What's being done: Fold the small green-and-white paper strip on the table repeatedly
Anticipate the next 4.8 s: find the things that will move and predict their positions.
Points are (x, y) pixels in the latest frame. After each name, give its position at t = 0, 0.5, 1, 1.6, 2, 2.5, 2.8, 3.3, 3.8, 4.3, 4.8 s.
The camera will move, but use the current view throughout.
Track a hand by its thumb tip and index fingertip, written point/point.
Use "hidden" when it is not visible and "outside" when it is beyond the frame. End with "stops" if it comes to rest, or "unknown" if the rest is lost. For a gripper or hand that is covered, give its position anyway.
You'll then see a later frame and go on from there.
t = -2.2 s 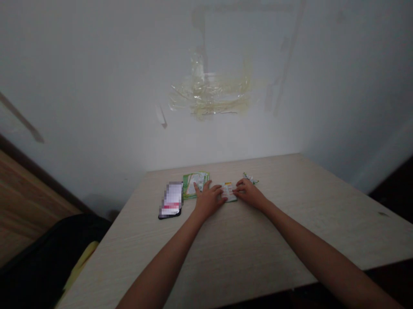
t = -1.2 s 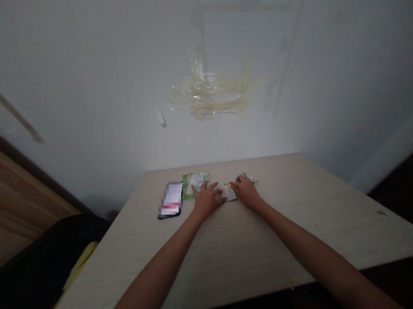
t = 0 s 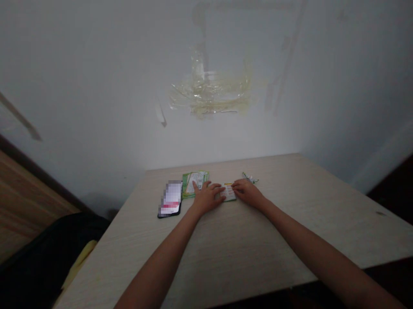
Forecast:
right hand: (235, 190)/(231, 191) (236, 195)/(235, 196) (239, 201)/(239, 202) (238, 202)/(239, 203) (237, 199)/(236, 199) (235, 200)/(232, 199) (234, 198)/(232, 198) (231, 191)/(230, 191) (229, 187)/(226, 185) (231, 186)/(227, 182) (231, 189)/(230, 190)

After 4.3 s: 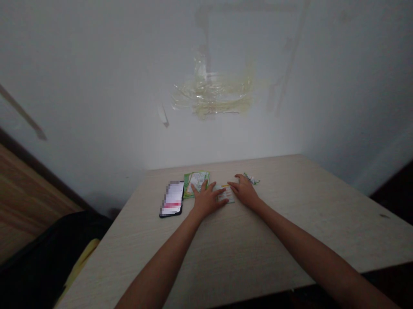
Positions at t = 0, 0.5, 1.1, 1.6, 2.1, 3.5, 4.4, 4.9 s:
right hand: (232, 187)/(228, 183) (232, 190)/(231, 191) (232, 191)/(231, 192) (233, 194)/(234, 196) (235, 198)/(234, 198) (235, 198)/(234, 198) (232, 193)/(232, 192) (231, 189)/(230, 189)

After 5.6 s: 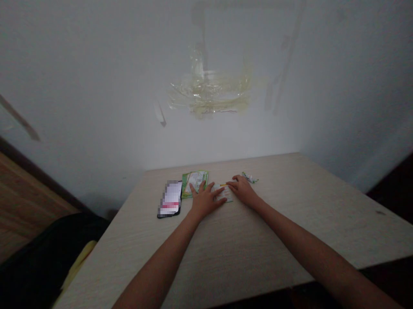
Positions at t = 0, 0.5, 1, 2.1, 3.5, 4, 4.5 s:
right hand: (229, 186)/(226, 184) (231, 188)/(229, 188) (231, 190)/(230, 192) (230, 185)/(227, 183) (232, 194)/(232, 194) (233, 199)/(232, 198) (234, 203)/(234, 202)

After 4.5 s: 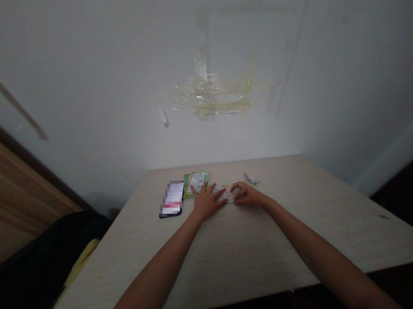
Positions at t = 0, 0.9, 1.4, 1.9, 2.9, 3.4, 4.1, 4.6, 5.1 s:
right hand: (235, 204)/(235, 203) (234, 196)/(233, 196) (233, 191)/(231, 189) (232, 188)/(229, 185) (233, 193)/(231, 192) (233, 195)/(232, 195) (234, 202)/(234, 200) (235, 204)/(235, 201) (234, 198)/(233, 197)

